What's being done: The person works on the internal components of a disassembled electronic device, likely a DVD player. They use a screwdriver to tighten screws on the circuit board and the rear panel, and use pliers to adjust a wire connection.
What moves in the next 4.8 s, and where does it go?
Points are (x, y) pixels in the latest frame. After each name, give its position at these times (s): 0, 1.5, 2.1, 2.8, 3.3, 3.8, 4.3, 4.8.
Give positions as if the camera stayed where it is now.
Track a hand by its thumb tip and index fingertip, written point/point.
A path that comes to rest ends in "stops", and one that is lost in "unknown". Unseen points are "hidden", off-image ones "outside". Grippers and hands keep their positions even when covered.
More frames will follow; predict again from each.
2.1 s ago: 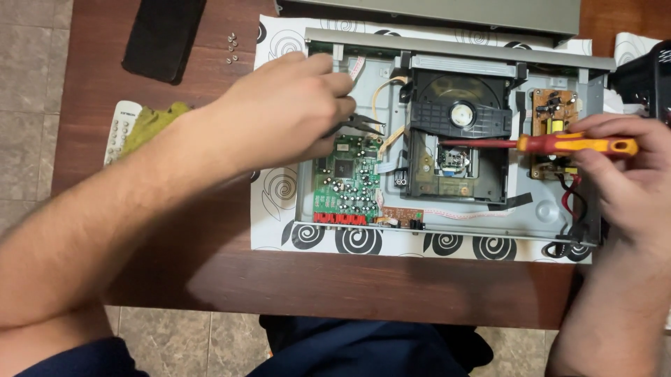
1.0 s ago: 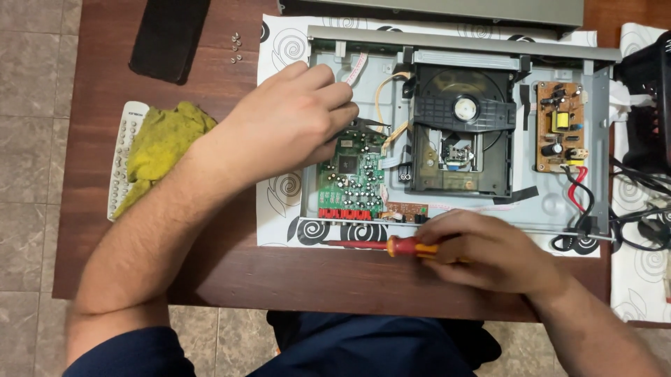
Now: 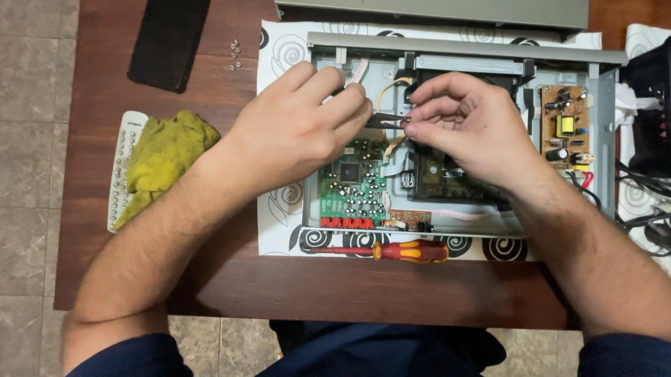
black-handled needle-nose pliers: (373, 121) (349, 131) (349, 133) (346, 129) (375, 149) (369, 142) stops
left hand: (349, 106)/(357, 103) (336, 158)/(347, 136) (337, 161)/(348, 136) (330, 155)/(339, 138) (366, 167)/(358, 163) (364, 159)/(355, 162) stops
right hand: (409, 132)/(412, 103) (393, 159)/(404, 147) (394, 161)/(397, 155) (396, 156)/(403, 158) (396, 162)/(408, 158) (416, 156)/(414, 174) (404, 166)/(405, 177) (393, 158)/(391, 168)

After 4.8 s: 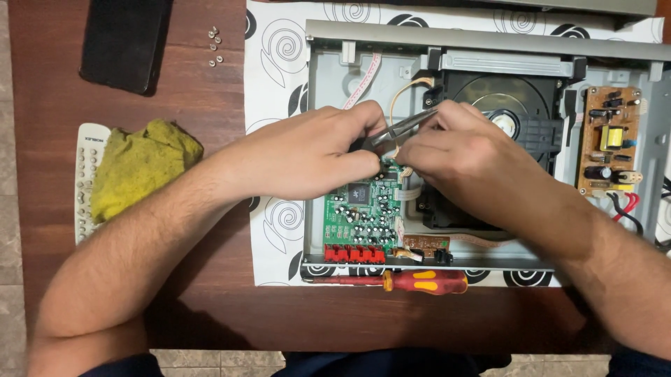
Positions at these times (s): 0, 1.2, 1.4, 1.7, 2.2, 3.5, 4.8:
red and yellow screwdriver: (396, 281) (396, 281) (396, 281) (396, 281) (357, 245) (567, 178) (514, 56)
black-handled needle-nose pliers: (383, 135) (381, 113) (367, 123) (382, 165) (390, 184) (254, 107) (248, 144)
left hand: (373, 158)/(366, 160) (368, 127)/(359, 86) (358, 134)/(342, 97) (357, 164)/(349, 139) (365, 173)/(351, 149) (250, 125)/(254, 99) (390, 131)/(393, 119)
right hand: (405, 156)/(403, 166) (413, 164)/(411, 156) (422, 163)/(418, 148) (416, 183)/(414, 163) (395, 242)/(377, 233) (504, 169)/(549, 97) (489, 47)/outside

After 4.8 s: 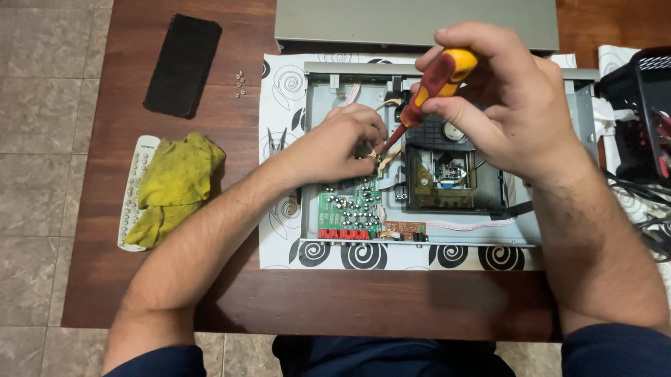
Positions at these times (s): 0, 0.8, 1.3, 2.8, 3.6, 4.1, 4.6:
red and yellow screwdriver: (421, 101) (409, 112) (404, 125) (417, 113) (420, 106) (409, 110) (412, 114)
right hand: (426, 100)/(446, 38) (435, 98)/(419, 55) (418, 117)/(406, 85) (421, 108)/(411, 74) (398, 121)/(421, 81) (405, 110)/(411, 70) (414, 105)/(409, 67)

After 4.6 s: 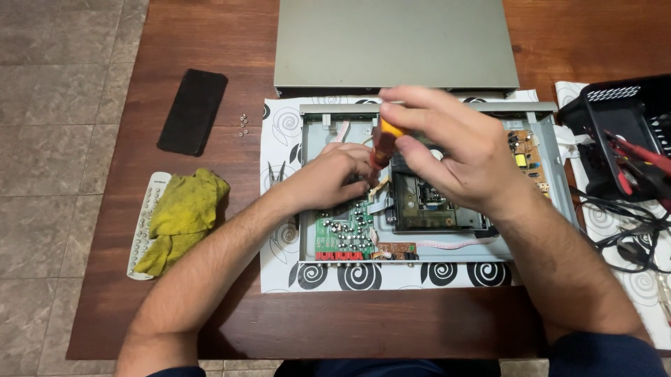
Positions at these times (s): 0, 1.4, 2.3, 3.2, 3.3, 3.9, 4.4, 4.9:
red and yellow screwdriver: (383, 147) (380, 157) (388, 146) (391, 142) (397, 140) (393, 145) (388, 148) (383, 120)
left hand: (369, 190)/(375, 188) (380, 187)/(384, 181) (383, 185)/(390, 175) (380, 183)/(389, 179) (381, 184)/(392, 180) (393, 177)/(397, 162) (389, 181)/(394, 173) (316, 146)/(324, 130)
right hand: (392, 140)/(385, 110) (390, 152)/(382, 122) (374, 156)/(392, 119) (386, 148)/(388, 116) (387, 145)/(400, 115) (381, 160)/(387, 129) (387, 157)/(384, 121) (400, 95)/(412, 81)

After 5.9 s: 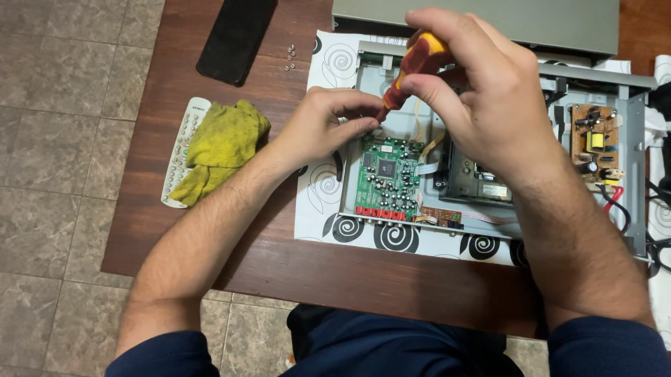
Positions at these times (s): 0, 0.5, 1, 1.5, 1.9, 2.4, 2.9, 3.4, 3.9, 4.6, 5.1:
red and yellow screwdriver: (404, 84) (403, 86) (394, 93) (397, 92) (404, 89) (410, 96) (394, 96) (398, 89) (401, 75) (400, 87) (534, 74)
left hand: (377, 126)/(388, 105) (380, 137)/(392, 114) (376, 136)/(390, 127) (381, 137)/(392, 125) (383, 137)/(393, 126) (386, 139)/(396, 126) (383, 135)/(392, 126) (385, 136)/(392, 124) (388, 132)/(398, 115) (388, 132)/(395, 128) (414, 139)/(402, 151)
right hand: (408, 70)/(412, 20) (393, 73)/(413, 31) (406, 76)/(398, 30) (394, 88)/(403, 43) (396, 90)/(407, 51) (389, 96)/(410, 56) (402, 93)/(390, 41) (388, 90)/(388, 50) (384, 80)/(416, 37) (388, 88)/(405, 54) (605, 32)/(619, 2)

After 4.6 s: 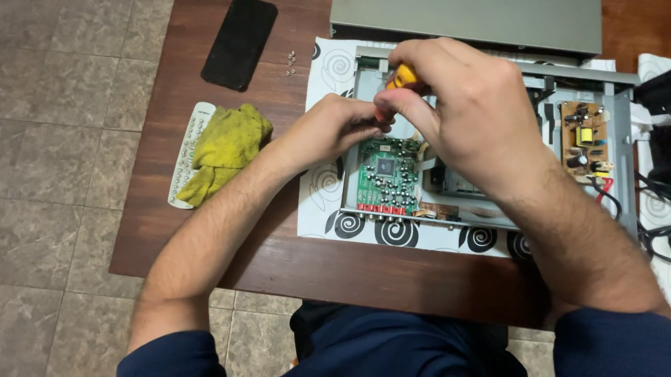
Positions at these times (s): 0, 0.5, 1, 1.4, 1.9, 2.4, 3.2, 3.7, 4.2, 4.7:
red and yellow screwdriver: (392, 92) (519, 77) (506, 92) (491, 95) (474, 112) (475, 114) (455, 117) (456, 112) (456, 122) (459, 123)
left hand: (383, 136)/(390, 132) (409, 143)/(397, 155) (425, 170)/(398, 175) (407, 261)/(418, 147) (402, 259)/(419, 146) (404, 257)/(417, 144) (409, 255)/(417, 141) (454, 147)/(450, 131) (454, 145)/(446, 143) (454, 148)/(442, 146)
right hand: (381, 93)/(396, 61) (582, 37)/(593, 10) (547, 47)/(553, 40) (517, 47)/(525, 36) (487, 75)/(500, 59) (489, 85)/(496, 65) (438, 123)/(458, 83) (468, 106)/(468, 70) (465, 115)/(470, 65) (466, 122)/(479, 67)

